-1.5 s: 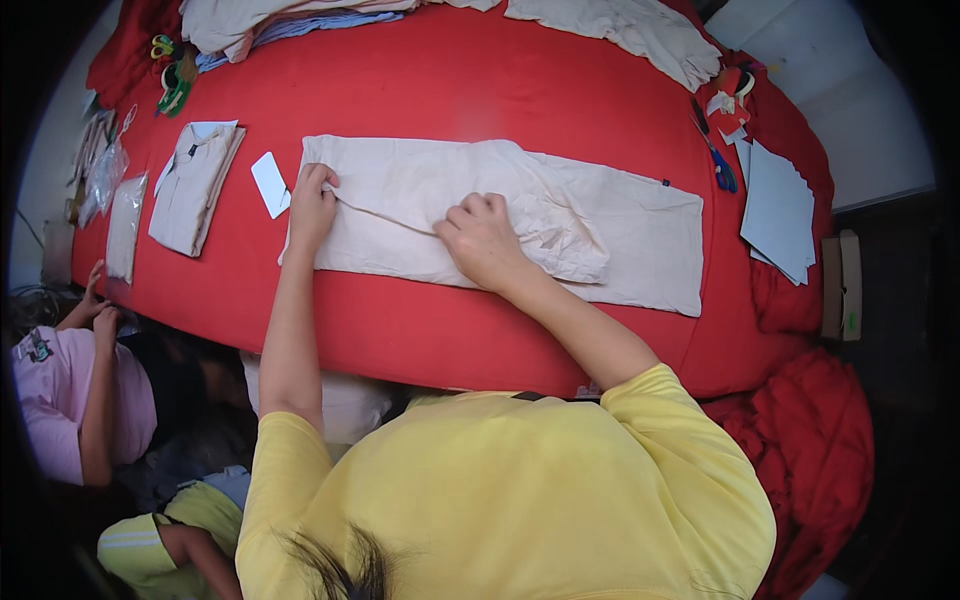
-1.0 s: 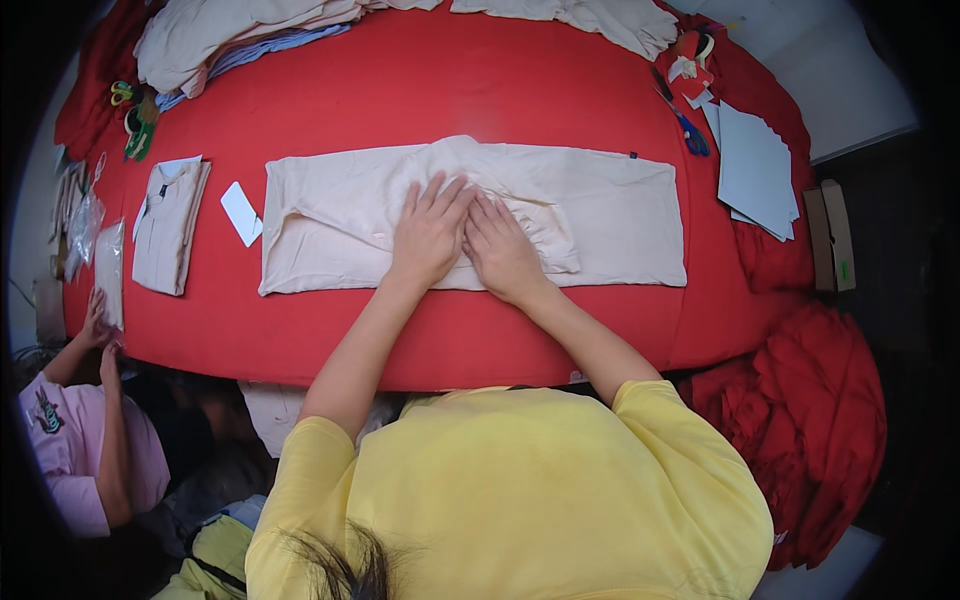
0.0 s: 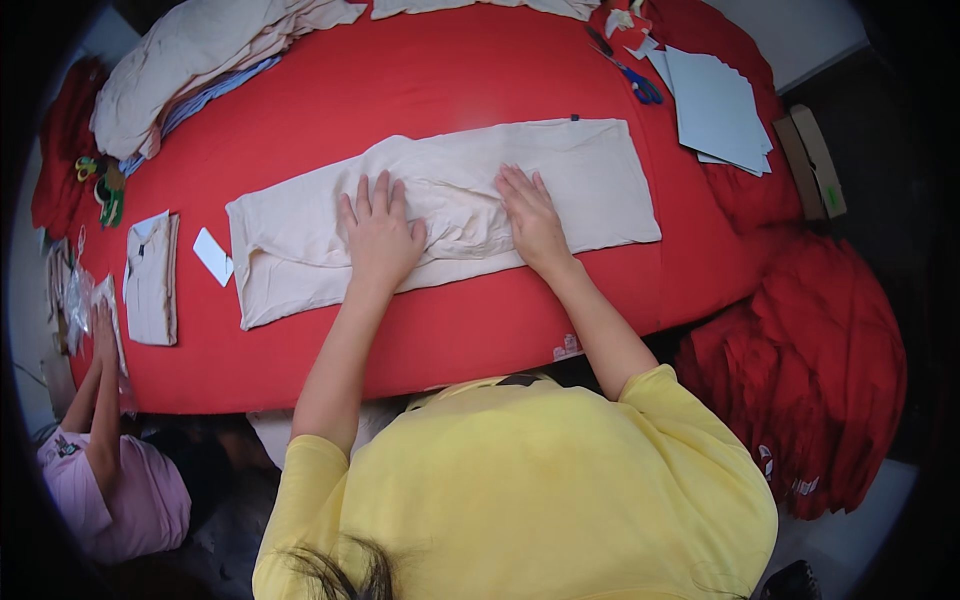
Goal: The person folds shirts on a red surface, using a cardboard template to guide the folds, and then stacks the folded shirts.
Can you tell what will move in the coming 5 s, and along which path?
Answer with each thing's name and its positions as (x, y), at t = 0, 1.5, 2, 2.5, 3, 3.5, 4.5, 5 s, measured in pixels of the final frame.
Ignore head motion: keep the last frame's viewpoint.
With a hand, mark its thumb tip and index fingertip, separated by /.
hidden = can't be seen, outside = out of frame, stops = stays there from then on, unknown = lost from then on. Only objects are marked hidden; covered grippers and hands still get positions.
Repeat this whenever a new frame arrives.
cream shirt with navy tag: (447, 207) (449, 204) (413, 214) (381, 220) (389, 220) (385, 214) (349, 230) (362, 231)
left hand: (416, 219)/(394, 179) (545, 190)/(523, 141) (486, 175)/(470, 148) (425, 215)/(402, 165) (517, 172)/(534, 166) (525, 176)/(528, 169) (398, 191)/(406, 186) (376, 185)/(392, 184)
right hand: (513, 204)/(503, 181) (621, 193)/(643, 175) (532, 198)/(539, 167) (485, 179)/(486, 150) (537, 201)/(535, 191) (549, 182)/(540, 173) (444, 235)/(431, 221) (459, 220)/(457, 215)

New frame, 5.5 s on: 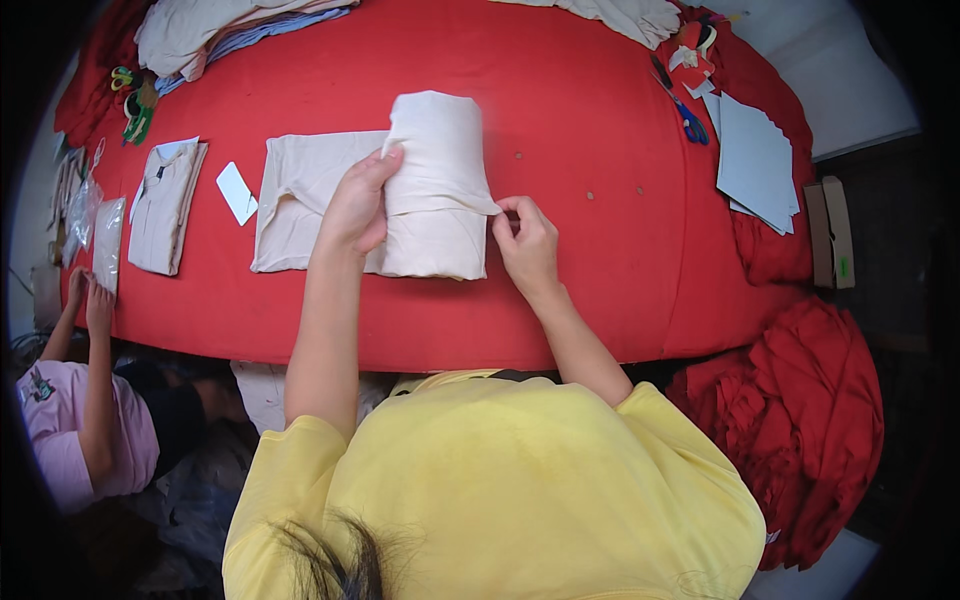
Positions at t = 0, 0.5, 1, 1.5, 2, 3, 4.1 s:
cream shirt with navy tag: (408, 192) (398, 205) (332, 201) (417, 185) (429, 189) (442, 152) (448, 217)
left hand: (401, 146)/(421, 145) (408, 164)/(426, 164) (263, 192)/(249, 190) (339, 205)/(321, 185) (490, 127)/(486, 118) (367, 207)/(342, 202) (378, 133)/(375, 131)
right hand: (499, 217)/(500, 210) (481, 221)/(484, 192) (367, 240)/(354, 206) (470, 123)/(464, 111) (505, 146)/(507, 139) (415, 267)/(398, 226) (501, 124)/(484, 122)

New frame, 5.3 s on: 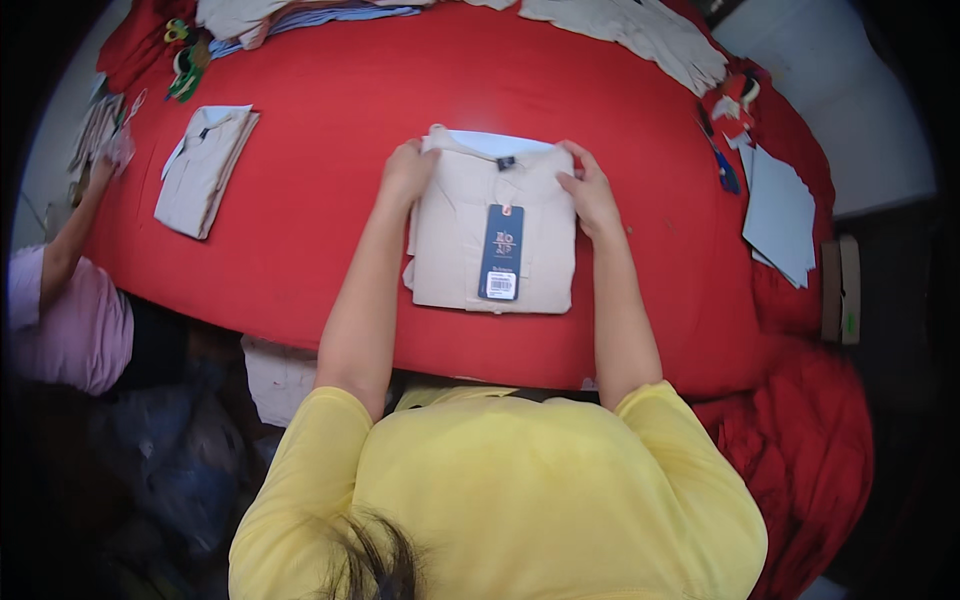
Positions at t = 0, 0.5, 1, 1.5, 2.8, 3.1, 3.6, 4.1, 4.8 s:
cream shirt with navy tag: (494, 225) (296, 198) (294, 180) (289, 138) (265, 121) stops
cream shirt with navy tag: hidden outside outside outside (612, 420) (565, 171) (595, 140) (590, 184) (555, 230)
left hand: (438, 147)/(426, 152) (225, 147)/(222, 141) (258, 116)/(255, 108) (249, 89)/(245, 85) (123, 350)/(132, 338) outside (497, 241)/(464, 219) (384, 261)/(388, 259) (351, 300)/(336, 278)
right hand: (562, 174)/(566, 152) (341, 148)/(341, 121) (327, 151)/(341, 109) outside (810, 333)/(804, 333) (781, 135)/(781, 125) (677, 247)/(682, 230) (683, 308)/(686, 313) (690, 350)/(709, 337)

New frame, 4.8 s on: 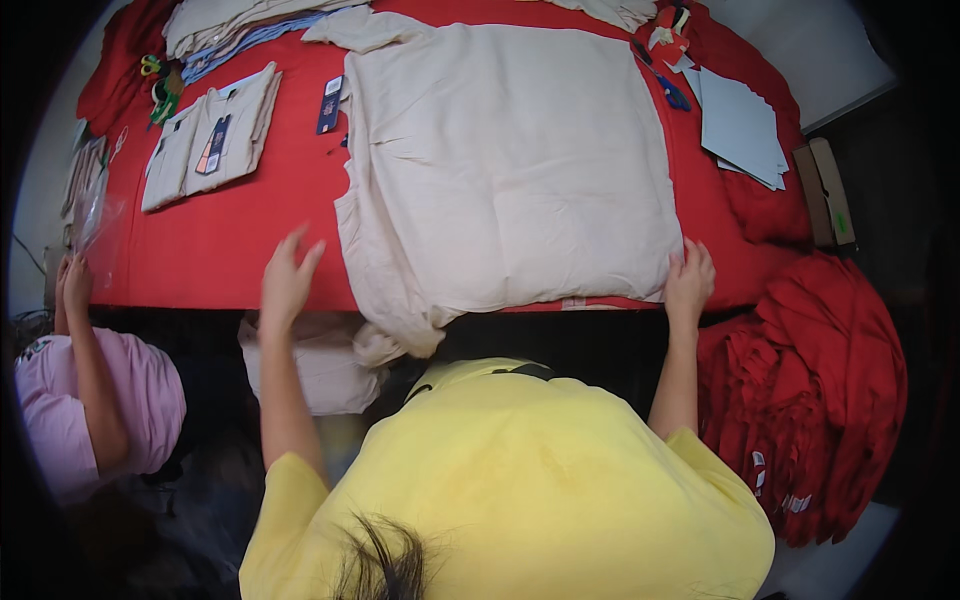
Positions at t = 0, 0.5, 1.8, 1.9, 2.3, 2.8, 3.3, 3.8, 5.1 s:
cream shirt with navy tag: (507, 168) (491, 182) (473, 160) (474, 158) (481, 162) (490, 171) (505, 168) (508, 183) (459, 170)
pale cardboard template sheet: (739, 124) (739, 124) (739, 124) (739, 124) (739, 124) (739, 124) (739, 124) (739, 124) (538, 93)
left hand: (323, 259)/(308, 245) (324, 235)/(306, 232) (334, 94)/(325, 95) (372, 81)/(369, 74) (396, 69)/(393, 52) (439, 77)/(435, 51) (425, 114)/(414, 90) (463, 220)/(463, 178) (407, 224)/(402, 194)
right hand: (673, 259)/(689, 243) (632, 262)/(653, 235) (571, 67)/(582, 52) (529, 69)/(532, 53) (405, 107)/(408, 76) unknown

